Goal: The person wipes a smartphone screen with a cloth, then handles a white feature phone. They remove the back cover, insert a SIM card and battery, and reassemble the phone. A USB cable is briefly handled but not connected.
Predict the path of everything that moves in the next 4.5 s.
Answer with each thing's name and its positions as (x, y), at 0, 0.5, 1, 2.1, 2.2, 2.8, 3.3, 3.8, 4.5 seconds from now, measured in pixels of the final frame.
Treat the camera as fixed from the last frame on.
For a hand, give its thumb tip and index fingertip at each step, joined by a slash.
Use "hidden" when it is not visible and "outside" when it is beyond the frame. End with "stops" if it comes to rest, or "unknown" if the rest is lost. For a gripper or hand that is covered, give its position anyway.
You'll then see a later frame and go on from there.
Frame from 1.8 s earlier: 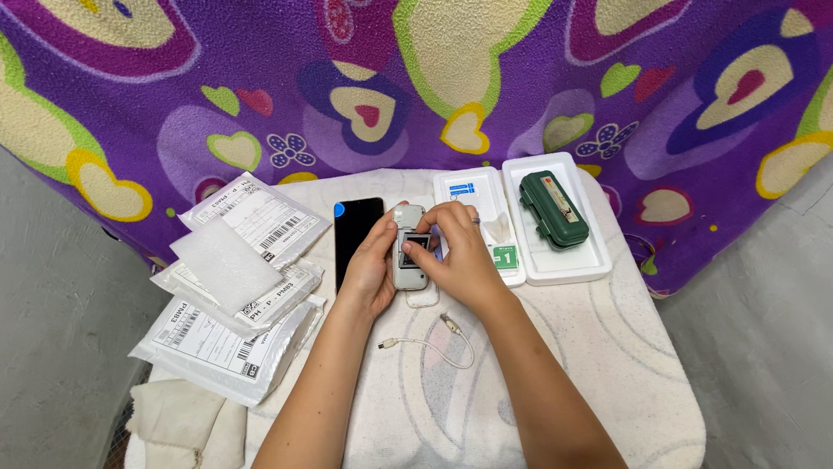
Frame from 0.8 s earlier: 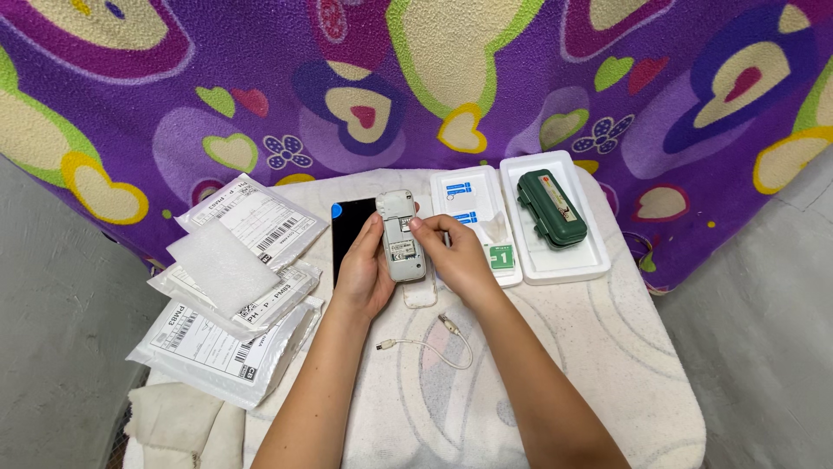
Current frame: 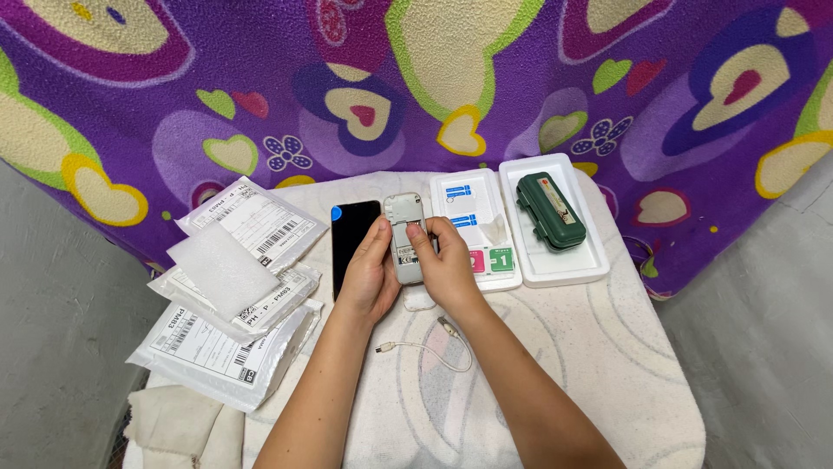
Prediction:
white feature phone: (406, 238) (405, 238) (395, 238) (376, 237) (382, 238) (397, 241) (381, 238) (393, 245) (395, 260)
small white SIM card: (413, 228) (410, 234) (390, 227) (390, 227) (386, 233) (405, 244) (410, 242) (428, 225) (413, 237)
left hand: (380, 221)/(406, 213) (377, 221)/(403, 210) (370, 222)/(395, 212) (350, 220)/(371, 214) (358, 221)/(376, 215) (387, 237)/(392, 211) (370, 231)/(375, 212) (389, 238)/(375, 208) (404, 235)/(410, 235)
right hand: (409, 228)/(414, 239) (406, 236)/(408, 236) (426, 223)/(420, 225) (397, 257)/(392, 237) (397, 259)/(390, 241) (403, 258)/(408, 246) (410, 243)/(416, 242) (430, 224)/(432, 225) (425, 235)/(419, 237)

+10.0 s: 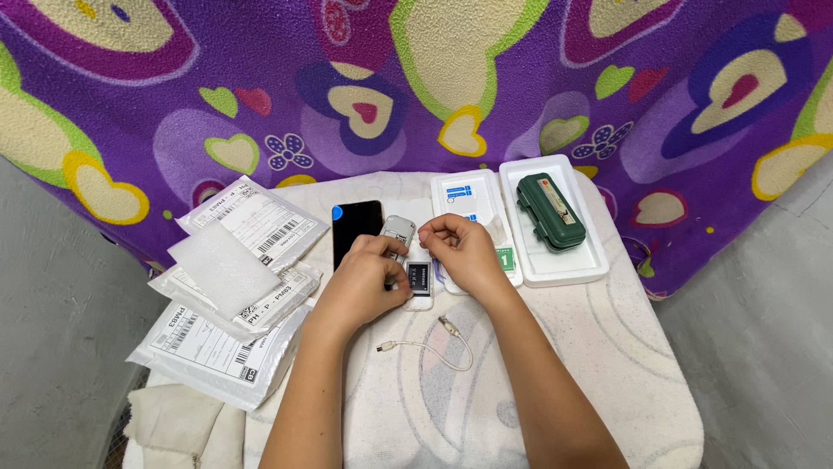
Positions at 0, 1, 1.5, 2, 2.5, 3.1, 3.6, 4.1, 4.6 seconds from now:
left hand: (406, 295)/(405, 288) (402, 236)/(408, 234) (397, 231)/(400, 228) (401, 238)/(400, 228) (400, 234)/(397, 221) (402, 236)/(401, 222) (398, 234)/(408, 230) (394, 231)/(397, 220) (409, 236)/(410, 225)
right hand: (422, 237)/(421, 234) (417, 238)/(416, 227) (411, 239)/(415, 230) (434, 219)/(439, 217) (414, 240)/(415, 227) (419, 234)/(417, 215) (416, 238)/(413, 225) (422, 228)/(420, 220) (422, 231)/(420, 222)

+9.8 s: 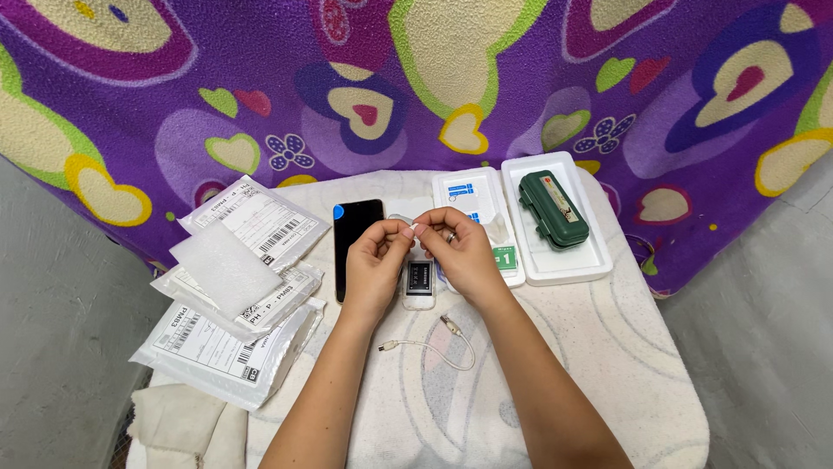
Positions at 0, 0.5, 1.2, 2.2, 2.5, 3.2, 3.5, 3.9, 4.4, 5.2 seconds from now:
white feature phone: (400, 219) (396, 243) (389, 225) (406, 236) stops
small white SIM card: (413, 228) (433, 213) (433, 216) (412, 225) (410, 227) stops
left hand: (410, 231)/(414, 231) (403, 241)/(368, 220) (401, 234)/(376, 213) (382, 223)/(404, 214) (384, 222)/(404, 215) (385, 221)/(403, 213) (390, 222)/(406, 214) (393, 224)/(408, 215) (383, 220)/(401, 210) (390, 222)/(406, 214)
right hand: (419, 230)/(417, 228) (433, 215)/(433, 213) (436, 217)/(430, 203) (417, 244)/(416, 229) (417, 241)/(418, 228) (419, 244)/(412, 233) (417, 245)/(414, 236) (417, 247)/(414, 239) (416, 242)/(419, 230) (418, 244)/(416, 231)

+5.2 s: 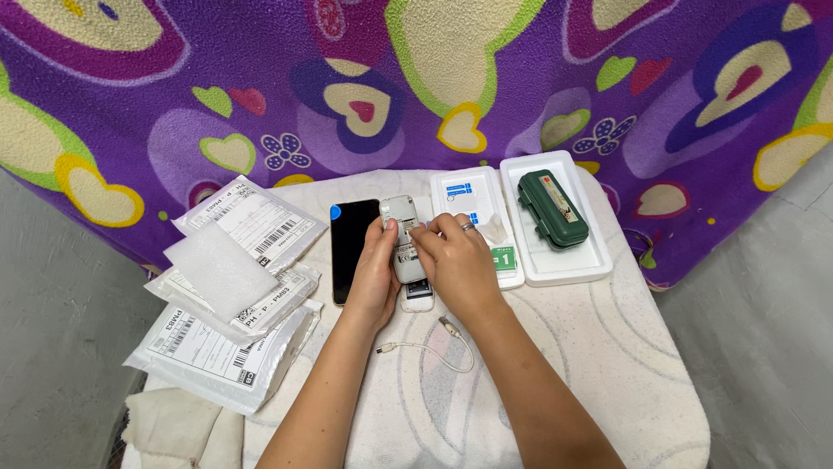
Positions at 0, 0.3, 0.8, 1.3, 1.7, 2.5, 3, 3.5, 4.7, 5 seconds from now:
white feature phone: (405, 238) (404, 239) (402, 238) (397, 239) (396, 236) (404, 232) (406, 233) (406, 232) (389, 229) (355, 222)
small white SIM card: (409, 232) (408, 233) (407, 231) (402, 231) (402, 229) (411, 227) (414, 229) (412, 224) (393, 217) (393, 217)
left hand: (388, 222)/(404, 213) (386, 221)/(404, 212) (389, 222)/(404, 208) (388, 221)/(402, 211) (377, 220)/(396, 209) (389, 230)/(396, 204) (380, 222)/(398, 203) (380, 223)/(398, 205) (361, 217)/(379, 198) (323, 213)/(351, 193)
right hand: (416, 244)/(414, 231) (416, 244)/(414, 234) (412, 243)/(411, 234) (408, 246)/(406, 233) (407, 239)/(404, 228) (414, 230)/(420, 215) (412, 231)/(408, 231) (413, 231)/(409, 233) (418, 225)/(413, 221) (411, 287)/(424, 258)

